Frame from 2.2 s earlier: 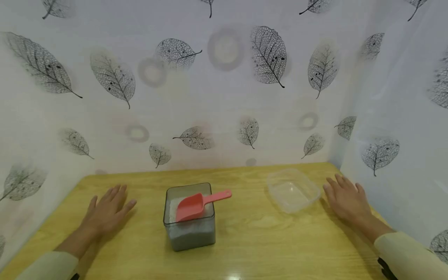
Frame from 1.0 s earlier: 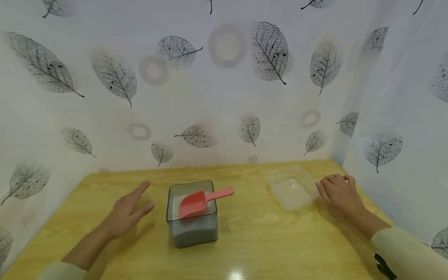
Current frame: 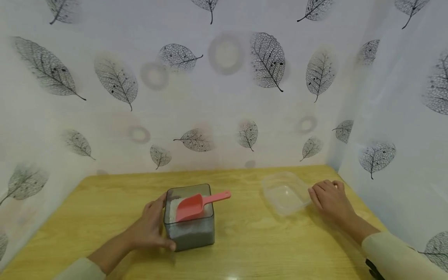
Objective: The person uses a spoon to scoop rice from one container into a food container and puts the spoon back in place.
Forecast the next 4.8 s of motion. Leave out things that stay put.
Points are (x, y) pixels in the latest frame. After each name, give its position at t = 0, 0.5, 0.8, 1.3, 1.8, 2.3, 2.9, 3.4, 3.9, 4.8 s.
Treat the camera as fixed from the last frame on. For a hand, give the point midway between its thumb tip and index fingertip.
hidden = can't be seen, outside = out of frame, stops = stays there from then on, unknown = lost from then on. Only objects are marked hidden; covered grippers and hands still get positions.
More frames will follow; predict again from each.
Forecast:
red plastic scoop: (196, 205) (196, 205) (196, 205) (196, 205) (196, 205) (196, 205) (196, 205) (196, 205) (196, 205) (220, 203)
gray square rice container: (190, 219) (191, 218) (194, 217) (198, 215) (206, 214) (213, 214) stops
clear plastic food container: (286, 194) (284, 195) (282, 197) (274, 204) (262, 211) (261, 210) (261, 214) (262, 216) (263, 217) (263, 220)
left hand: (175, 217) (183, 225) (185, 223) (191, 224) (199, 222) (202, 221) (204, 222) stops
right hand: (312, 192) (309, 194) (307, 197) (300, 206) (291, 216) (286, 212) (285, 212) (286, 214) (286, 213) (241, 199)

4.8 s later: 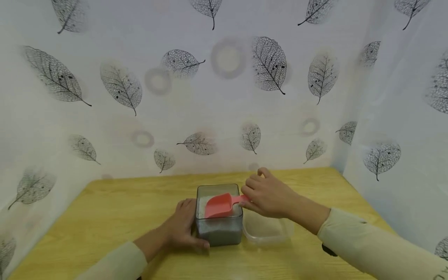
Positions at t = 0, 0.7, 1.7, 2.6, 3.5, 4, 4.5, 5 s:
red plastic scoop: (224, 204) (226, 198) (228, 194) (229, 201) (228, 198) (226, 199) (220, 201) (220, 201)
right hand: (245, 202) (244, 192) (241, 187) (241, 199) (239, 196) (239, 198) (235, 198) (232, 201)

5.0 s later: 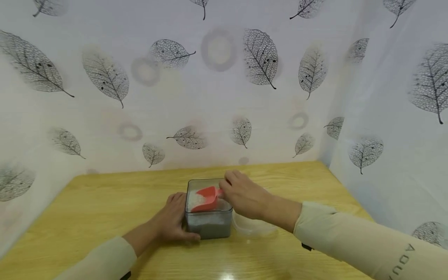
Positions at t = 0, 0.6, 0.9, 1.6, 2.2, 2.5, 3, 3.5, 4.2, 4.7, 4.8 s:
red plastic scoop: (211, 197) (211, 195) (212, 195) (222, 182) (242, 175) (252, 176) (261, 186) (262, 198) (255, 206) (250, 207) (250, 207)
right hand: (223, 196) (225, 194) (227, 195) (239, 182) (258, 176) (267, 177) (275, 187) (274, 198) (265, 205) (261, 206) (260, 205)

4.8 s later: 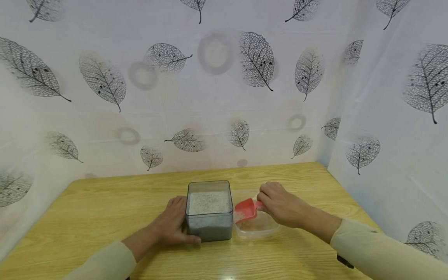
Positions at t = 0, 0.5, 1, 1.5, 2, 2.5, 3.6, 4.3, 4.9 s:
red plastic scoop: (249, 209) (251, 204) (258, 199) (260, 196) (259, 187) (253, 176) (223, 192) (219, 202) (219, 204)
right hand: (259, 207) (261, 202) (266, 197) (268, 193) (269, 184) (264, 173) (229, 183) (226, 199) (228, 204)

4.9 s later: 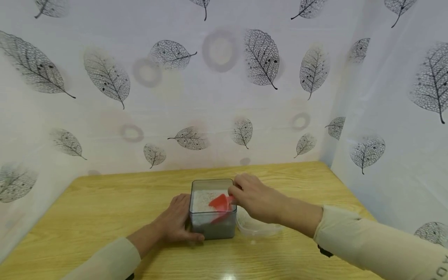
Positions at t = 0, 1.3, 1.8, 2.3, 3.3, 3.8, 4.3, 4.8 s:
red plastic scoop: (223, 202) (223, 196) (233, 182) (254, 178) (269, 196) (274, 187) (252, 172) (226, 184)
right hand: (232, 202) (238, 194) (250, 182) (271, 180) (280, 193) (285, 181) (264, 168) (230, 172)

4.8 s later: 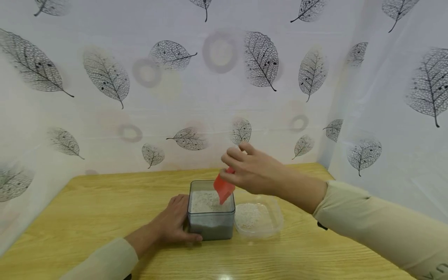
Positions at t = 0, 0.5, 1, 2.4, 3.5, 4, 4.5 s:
red plastic scoop: (225, 185) (225, 201) (225, 199) (218, 200) (223, 195) (233, 183) (255, 184)
right hand: (229, 172) (227, 184) (234, 193) (232, 199) (239, 192) (251, 183) (273, 186)

